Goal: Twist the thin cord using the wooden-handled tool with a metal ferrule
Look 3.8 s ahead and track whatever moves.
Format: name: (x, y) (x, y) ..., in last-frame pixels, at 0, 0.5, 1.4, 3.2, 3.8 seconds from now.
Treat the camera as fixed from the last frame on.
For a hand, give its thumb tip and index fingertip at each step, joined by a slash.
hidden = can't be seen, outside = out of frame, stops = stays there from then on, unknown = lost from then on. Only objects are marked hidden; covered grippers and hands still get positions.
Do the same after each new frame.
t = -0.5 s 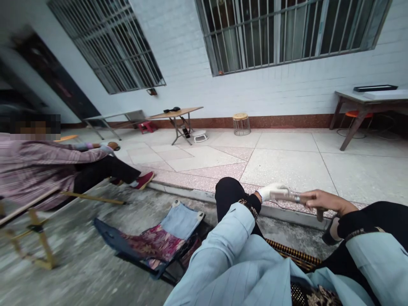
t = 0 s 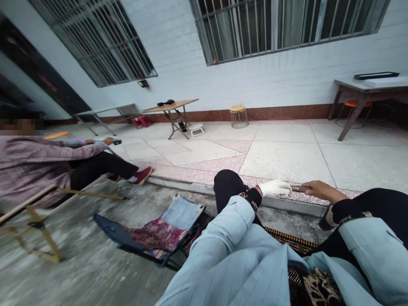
wooden-handled tool with metal ferrule: (300, 189) (301, 171) (300, 170) (301, 167) (295, 194)
right hand: (305, 194)/(299, 191) (304, 176)/(300, 169) (307, 177)/(302, 170) (306, 174)/(301, 169) (306, 199)/(293, 194)

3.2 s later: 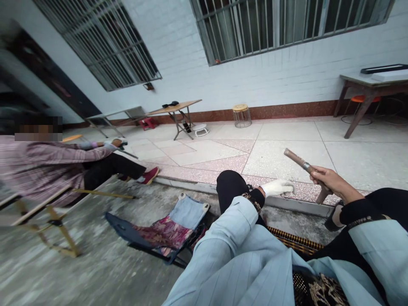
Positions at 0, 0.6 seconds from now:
wooden-handled tool with metal ferrule: (306, 166) (299, 194)
left hand: (297, 193)/(297, 197) (291, 186)/(293, 190)
right hand: (311, 173)/(306, 169) (311, 200)/(298, 194)

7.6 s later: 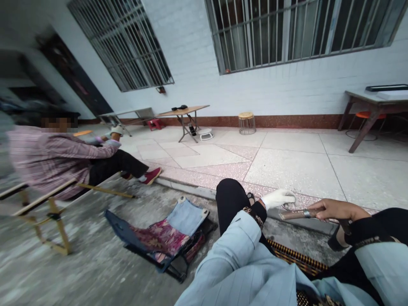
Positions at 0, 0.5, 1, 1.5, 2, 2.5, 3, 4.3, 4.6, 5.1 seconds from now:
wooden-handled tool with metal ferrule: (305, 214) (305, 196) (306, 218) (306, 185) (306, 202) (312, 183) (306, 193) (305, 213) (305, 214) (306, 200)
left hand: (298, 199)/(297, 202) (298, 196)/(297, 199) (303, 210)/(302, 213) (303, 201)/(305, 206) (301, 199)/(302, 202) (304, 200)/(307, 206) (299, 204)/(299, 204) (299, 209)/(299, 211) (295, 202)/(296, 205) (301, 212)/(302, 216)
right hand: (317, 217)/(310, 217) (317, 205)/(305, 199) (318, 225)/(314, 225) (313, 191)/(307, 186) (319, 205)/(307, 200) (319, 192)/(317, 185) (311, 198)/(305, 193) (312, 213)/(311, 213) (311, 216)/(305, 213) (314, 203)/(314, 204)

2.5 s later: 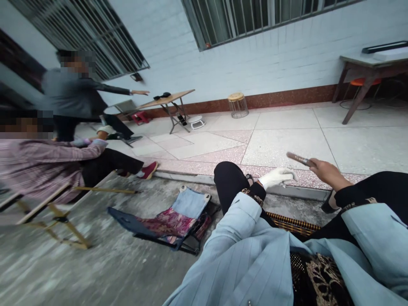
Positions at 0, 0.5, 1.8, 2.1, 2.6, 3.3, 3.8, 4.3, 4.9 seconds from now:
wooden-handled tool with metal ferrule: (303, 161) (297, 171) (298, 188) (297, 190) (299, 177) (300, 166) (296, 182) (301, 186) (299, 173)
left hand: (295, 177)/(298, 182) (291, 181)/(291, 182) (291, 186)/(291, 187) (287, 180)/(289, 182) (293, 188)/(294, 192) (295, 187)/(296, 191) (290, 182)/(291, 184) unknown
right hand: (310, 168)/(308, 162) (302, 174)/(296, 170) (304, 188)/(303, 188) (302, 191)/(297, 189) (305, 179)/(306, 180) (306, 171)/(306, 170) (302, 185)/(295, 184) (305, 187)/(304, 188) (303, 175)/(297, 175)

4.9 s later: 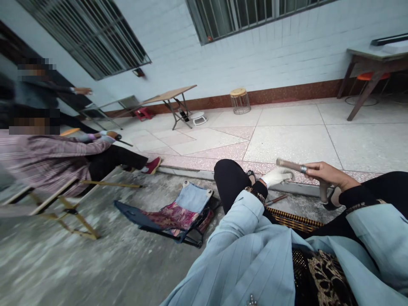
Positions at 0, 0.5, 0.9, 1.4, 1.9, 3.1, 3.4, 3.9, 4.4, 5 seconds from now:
wooden-handled tool with metal ferrule: (302, 169) (302, 146) (301, 148) (294, 169) (306, 139) (304, 144) (297, 165) (306, 143) (298, 173) (310, 140)
left hand: (293, 177)/(295, 180) (289, 162)/(290, 166) (285, 155)/(286, 159) (291, 164)/(292, 168) (294, 160)/(295, 164) (296, 166)/(295, 170) (290, 163)/(288, 167) unknown
right hand: (306, 172)/(300, 172) (307, 150)/(307, 147) (304, 155)/(298, 154) (303, 166)/(302, 166) (308, 145)/(304, 145) (308, 148)/(310, 146) (306, 167)/(304, 167) (307, 147)/(306, 147) (306, 175)/(300, 175) (312, 145)/(312, 144)

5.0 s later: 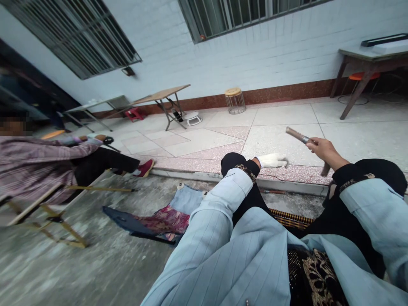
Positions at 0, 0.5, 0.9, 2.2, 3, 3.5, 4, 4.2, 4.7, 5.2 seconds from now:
wooden-handled tool with metal ferrule: (304, 139) (295, 175) (303, 139) (300, 148) (299, 156) (299, 162) (304, 159) (305, 154) (299, 182) (306, 153)
left hand: (288, 167)/(287, 171) (285, 158)/(284, 160) (287, 162)/(288, 164) unknown
right hand: (306, 144)/(307, 143) (303, 176)/(298, 176) (302, 144)/(303, 146) (302, 154)/(303, 151) (302, 162)/(300, 163) (306, 171)/(301, 163) (312, 168)/(303, 161) (310, 163)/(307, 155) (310, 188)/(305, 186) (312, 162)/(305, 157)

